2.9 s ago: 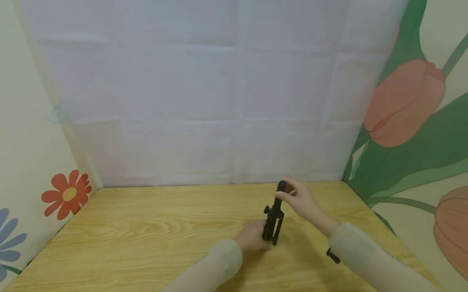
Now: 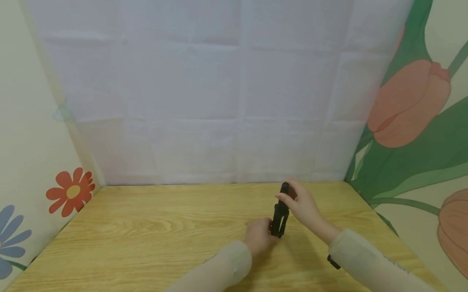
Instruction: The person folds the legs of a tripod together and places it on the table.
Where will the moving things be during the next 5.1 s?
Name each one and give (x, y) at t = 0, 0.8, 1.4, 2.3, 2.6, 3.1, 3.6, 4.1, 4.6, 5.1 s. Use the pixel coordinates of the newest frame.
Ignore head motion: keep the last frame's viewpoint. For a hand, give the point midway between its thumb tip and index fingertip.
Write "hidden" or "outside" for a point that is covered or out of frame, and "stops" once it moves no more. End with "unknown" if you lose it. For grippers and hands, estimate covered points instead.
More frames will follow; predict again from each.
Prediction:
small black tripod: (281, 210) (280, 211) (281, 212) (281, 213) (282, 213) (281, 212) (277, 214) (274, 214) (268, 215) (262, 213)
left hand: (269, 235) (268, 235) (269, 234) (267, 194) (275, 183) (282, 188) (276, 194) (267, 193) (249, 197) (234, 198)
right hand: (270, 192) (276, 198) (273, 212) (271, 224) (271, 227) (270, 228) (261, 229) (262, 232) (266, 230) (267, 222)

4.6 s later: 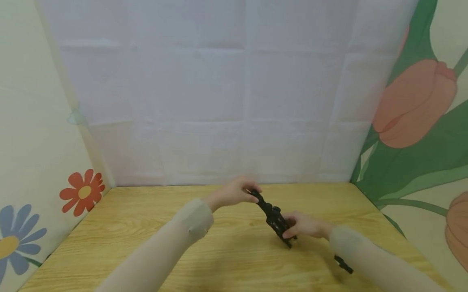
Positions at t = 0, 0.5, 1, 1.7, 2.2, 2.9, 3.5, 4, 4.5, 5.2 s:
small black tripod: (272, 215) (266, 214) (263, 213) (260, 212) (258, 215) (255, 218) (253, 222) (253, 225) stops
left hand: (252, 197) (238, 198) (233, 202) (230, 210) (232, 215) (229, 221) (226, 225) (227, 229) stops
right hand: (270, 230) (272, 222) (270, 219) (270, 211) (267, 214) (264, 218) (262, 222) (262, 226) stops

